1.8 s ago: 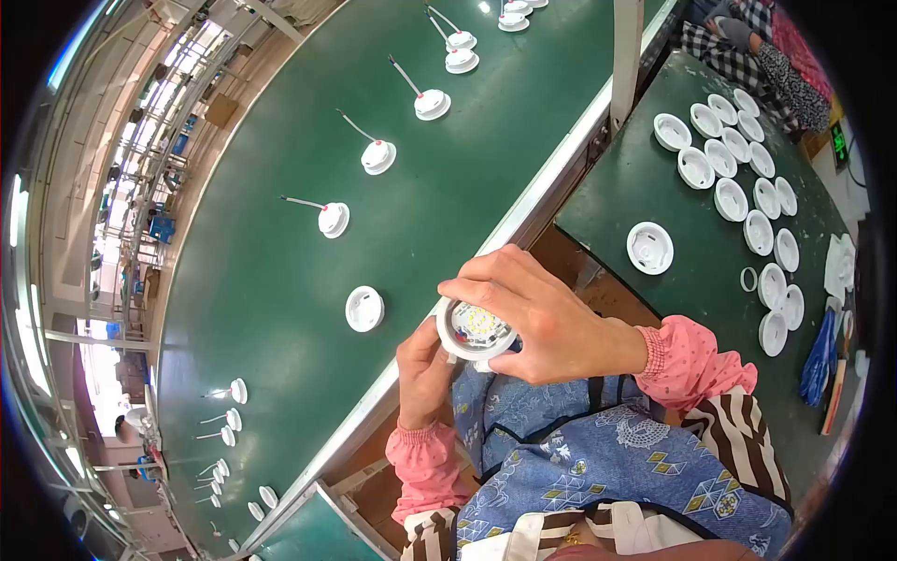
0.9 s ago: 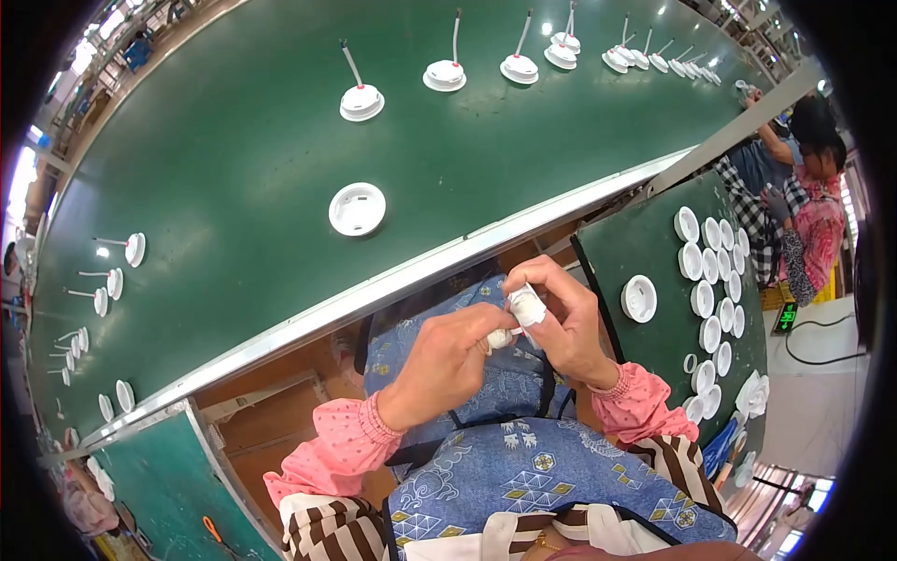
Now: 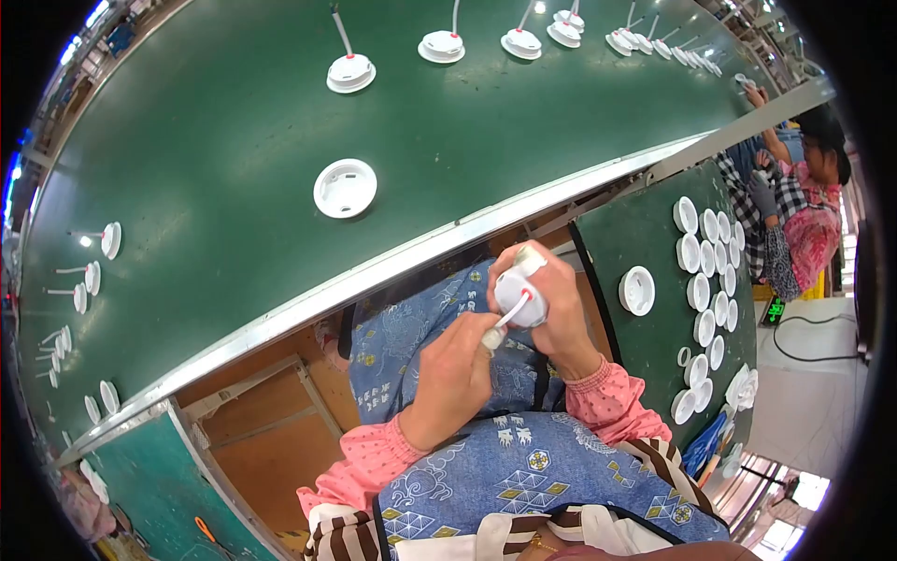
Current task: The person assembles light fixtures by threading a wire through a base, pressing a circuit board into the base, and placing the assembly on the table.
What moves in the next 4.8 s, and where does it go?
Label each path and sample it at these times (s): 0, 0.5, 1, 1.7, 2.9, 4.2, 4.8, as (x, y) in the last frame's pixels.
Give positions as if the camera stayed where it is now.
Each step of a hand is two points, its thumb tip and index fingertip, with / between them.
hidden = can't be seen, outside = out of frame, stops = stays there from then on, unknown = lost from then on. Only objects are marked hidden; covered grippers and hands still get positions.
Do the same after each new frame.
white round plastic lamp base: (520, 297) (510, 313) (489, 342) (528, 295) (512, 307) (522, 315) (530, 317)
LED circuit board with white wire: (521, 300) (508, 312) (486, 345) (531, 287) (512, 300) hidden (539, 312)
left hand: (487, 333)/(499, 322) (455, 367)/(461, 377) (418, 335)/(430, 368) (517, 258)/(521, 278) (494, 251)/(496, 271) (541, 287)/(539, 306) (533, 295)/(532, 314)
right hand: (528, 264)/(504, 271) (512, 268)/(485, 282) (487, 296)/(464, 312) (536, 263)/(515, 266) (512, 277)/(501, 291) (523, 284)/(512, 296) (539, 280)/(522, 298)

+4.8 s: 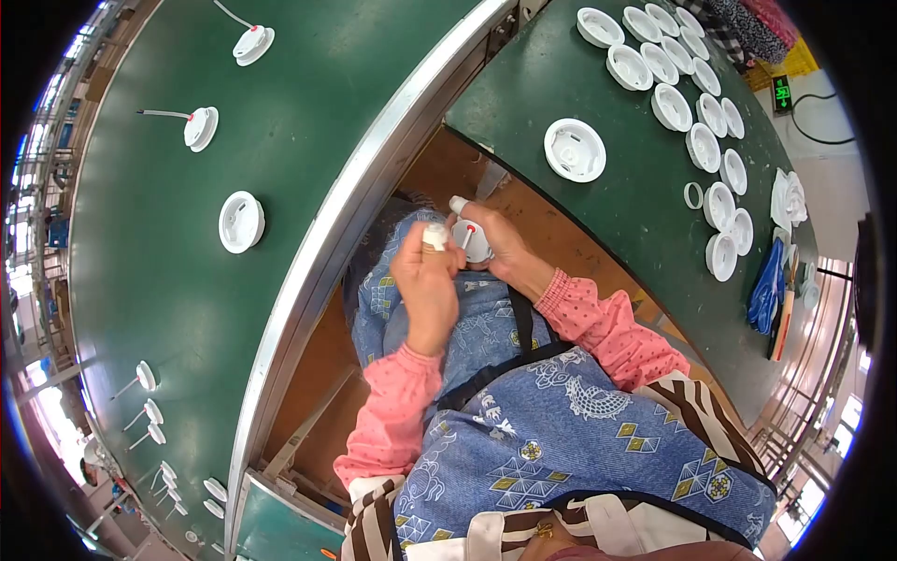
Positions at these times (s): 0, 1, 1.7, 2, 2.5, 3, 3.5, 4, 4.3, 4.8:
white round plastic lamp base: (472, 240) (436, 244) (427, 265) (409, 276) (421, 299) (424, 298) (412, 291) (422, 278) (426, 278) (425, 285)
LED circuit board with white wire: (469, 233) (437, 267) (431, 277) (427, 285) (421, 299) (423, 299) (417, 291) (424, 286) (435, 295) (432, 313)
left hand: (438, 225)/(451, 244) (381, 322)/(373, 294) (423, 293)/(428, 282) (416, 298)/(417, 287) (414, 307)/(420, 301) (416, 313)/(417, 303) (407, 319)/(403, 314) (409, 306)/(407, 302) (419, 310)/(416, 303) (422, 313)/(417, 292)
right hand: (459, 197)/(454, 224) (421, 232)/(420, 226) (407, 261)/(409, 246) (401, 302)/(386, 250) (431, 329)/(361, 274) (435, 339)/(373, 285) (454, 307)/(430, 276) (450, 301)/(437, 266) (450, 300)/(426, 288) (450, 324)/(426, 314)

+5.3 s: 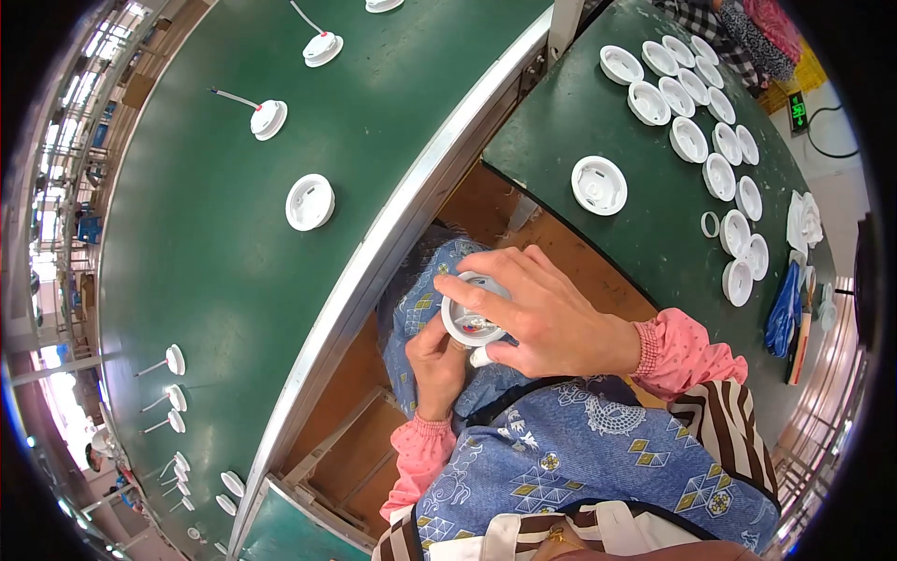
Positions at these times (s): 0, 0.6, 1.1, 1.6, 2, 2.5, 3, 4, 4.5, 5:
white round plastic lamp base: (474, 309) (486, 310) (503, 320) (478, 323) (462, 324) (480, 324) (485, 320) (481, 329) (485, 331) (481, 337)
LED circuit board with white wire: (478, 323) (491, 326) (518, 316) (480, 323) (477, 329) (474, 335) (479, 324) hidden hidden (469, 327)
left hand: (467, 327)/(463, 306) (467, 328)/(466, 324) (492, 351)/(495, 341) (474, 357)/(475, 347) (469, 354)/(466, 338) (458, 348)/(464, 335) (467, 346)/(473, 336) (425, 289)/(433, 305) (437, 283)/(443, 305) (420, 279)/(424, 305)
right hand: (494, 347)/(450, 288) (497, 339)/(468, 282) (488, 333)/(475, 293) (462, 324)/(453, 311) (453, 311)/(445, 308) (465, 316)/(458, 310) (471, 296)/(466, 308) (465, 300)/(467, 320) (466, 302)/(466, 321) (460, 305)/(454, 326)

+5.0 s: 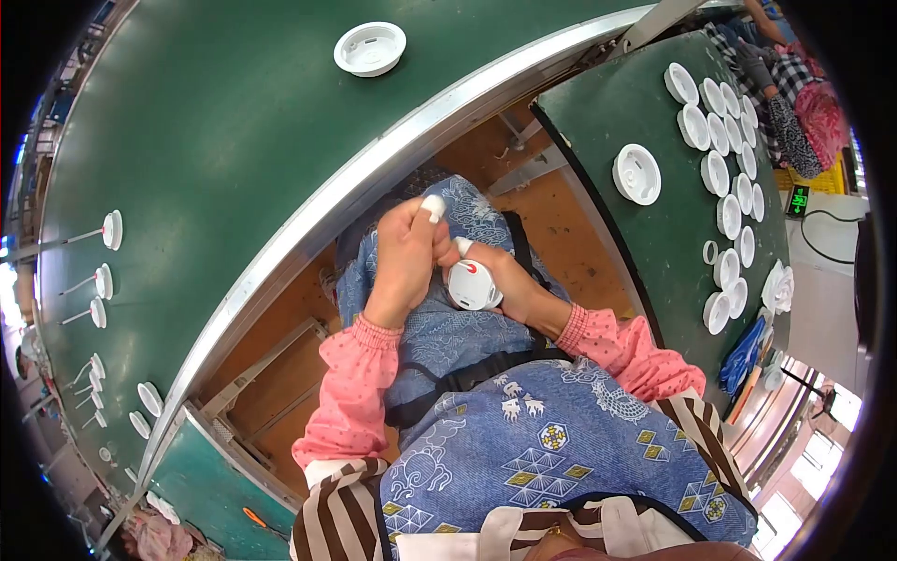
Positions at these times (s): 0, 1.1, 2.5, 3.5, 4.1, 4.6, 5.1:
white round plastic lamp base: (474, 285) (467, 277) hidden (484, 204) (486, 224) (479, 233) (475, 239)
LED circuit board with white wire: (469, 269) (462, 253) (424, 168) (473, 182) (464, 190) (475, 206) (477, 215)
left hand: (436, 199)/(431, 230) (449, 185)/(457, 210) (433, 174)/(442, 180) (444, 170)/(454, 159) (473, 204)/(470, 200) (459, 197)/(462, 193) (489, 259)/(464, 201)
right hand: (460, 243)/(445, 265) (455, 236)/(442, 272) (470, 180)/(466, 176) (472, 168)/(454, 187) (468, 183)/(462, 217) (471, 193)/(449, 221) (475, 193)/(452, 203)

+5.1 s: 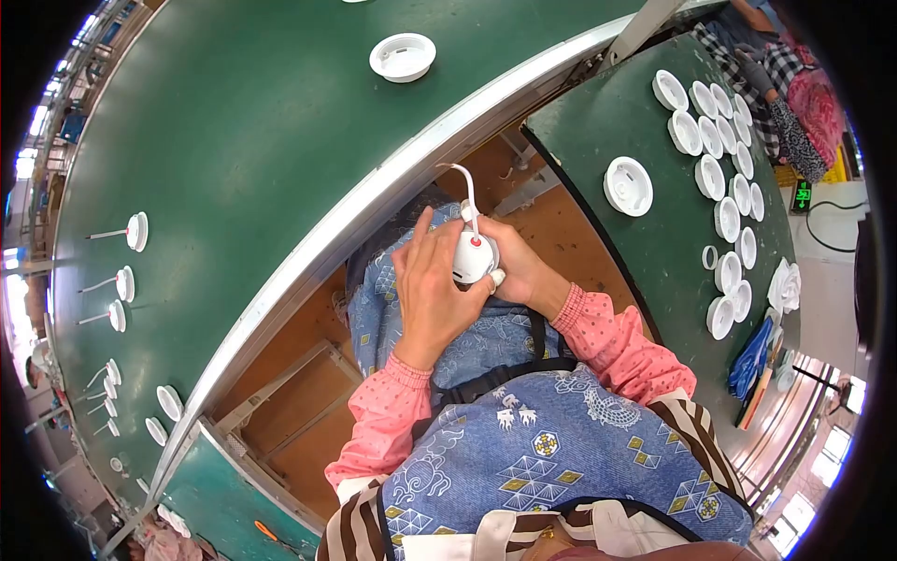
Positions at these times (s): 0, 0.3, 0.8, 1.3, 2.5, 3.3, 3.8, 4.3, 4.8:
white round plastic lamp base: (474, 258) (460, 260) (425, 258) (416, 260) (357, 264) (305, 177) stops
LED circuit board with white wire: (475, 236) (460, 232) (468, 260) (485, 257) (596, 208) (595, 250) (545, 246) (521, 272) (526, 254)
left hand: (488, 277)/(460, 223) (477, 276)/(446, 229) (444, 268)/(406, 224) (442, 278)/(395, 225) (385, 278)/(319, 222) (500, 274)/(525, 231) (504, 272)/(511, 261) (507, 291)/(509, 301) (501, 282)/(501, 266)
right hand: (473, 215)/(451, 225) (461, 217)/(432, 233) (471, 224)/(447, 240) (504, 242)/(480, 243) (614, 204)/(604, 166) (566, 282)/(611, 209) (579, 254)/(561, 219) (544, 261)/(532, 255) (551, 246)/(539, 240)

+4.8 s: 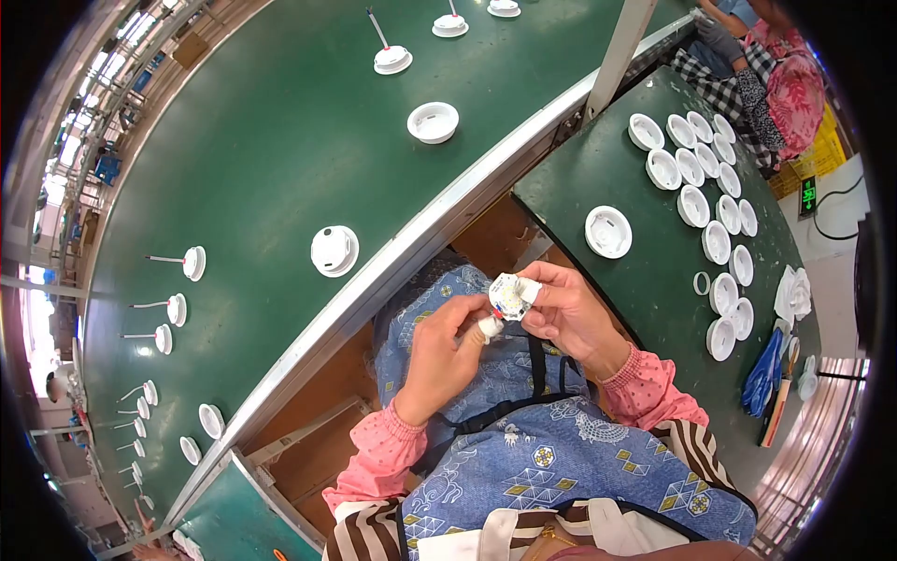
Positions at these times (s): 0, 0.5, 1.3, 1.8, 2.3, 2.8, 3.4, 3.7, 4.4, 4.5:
white round plastic lamp base: (334, 250) (334, 250) (334, 250) (334, 250) (334, 250) (334, 250) (334, 250) (361, 221) (574, 188) (570, 190)
LED circuit board with white wire: (509, 296) (511, 305) (519, 274) (524, 268) (548, 255) (632, 257) (666, 254) (607, 241) (684, 230) (681, 229)
white round plastic lamp base: (433, 122) (433, 122) (433, 122) (433, 122) (433, 122) (469, 111) (621, 175) stops
left hand: (490, 320)/(491, 307) (488, 336)/(491, 321) (449, 321)/(463, 295) (445, 323)/(456, 296) (445, 306)/(450, 269) (488, 124)/(458, 85) (509, 177)/(493, 124) (373, 231)/(344, 195) (569, 212)/(566, 164) (562, 214)/(560, 166)
right hand: (528, 287)/(519, 283) (523, 299)/(511, 298) (537, 267)/(529, 261) (545, 258)/(535, 256) (564, 248)/(552, 242) (649, 255)/(639, 243) (674, 253)/(669, 241) (620, 237)/(609, 214) (696, 240)/(687, 215) (691, 241)/(685, 217)

